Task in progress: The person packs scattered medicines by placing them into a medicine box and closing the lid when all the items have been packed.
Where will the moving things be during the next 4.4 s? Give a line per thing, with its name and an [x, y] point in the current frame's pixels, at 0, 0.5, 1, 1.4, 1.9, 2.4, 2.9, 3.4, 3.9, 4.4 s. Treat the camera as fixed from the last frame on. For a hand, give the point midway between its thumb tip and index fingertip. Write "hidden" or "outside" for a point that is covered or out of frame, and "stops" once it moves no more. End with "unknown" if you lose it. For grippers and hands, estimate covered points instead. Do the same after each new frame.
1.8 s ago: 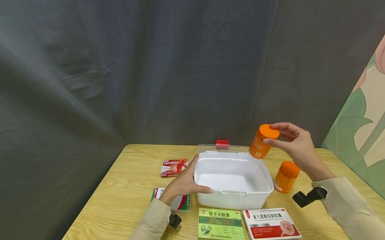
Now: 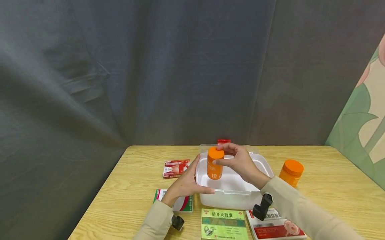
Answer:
slim orange medicine bottle: [215, 163] [211, 169] [210, 173] stops
right hand: [219, 156] [215, 161] [213, 166] [213, 167] [211, 167] [211, 168] [217, 163] [229, 156] [248, 151] [268, 149]

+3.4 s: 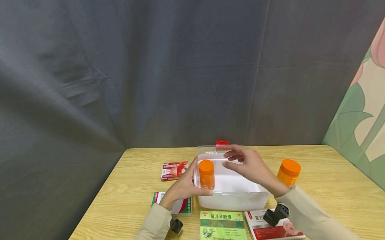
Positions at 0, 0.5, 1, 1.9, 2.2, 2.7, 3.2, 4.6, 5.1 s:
right hand: [226, 157] [245, 151] [265, 149] [291, 148] [297, 149] [302, 156] [297, 163] [292, 169] [294, 168]

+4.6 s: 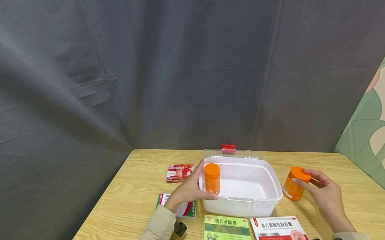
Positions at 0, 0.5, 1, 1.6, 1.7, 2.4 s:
wide orange medicine bottle: [296, 183] [297, 183] [301, 180] [304, 179] [304, 179] [307, 175]
right hand: [301, 176] [303, 175] [308, 172] [314, 170] [314, 170] [316, 165]

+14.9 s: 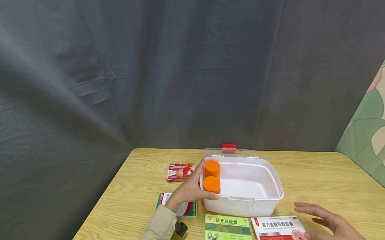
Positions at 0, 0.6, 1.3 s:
right hand: [304, 217] [304, 225] [304, 230]

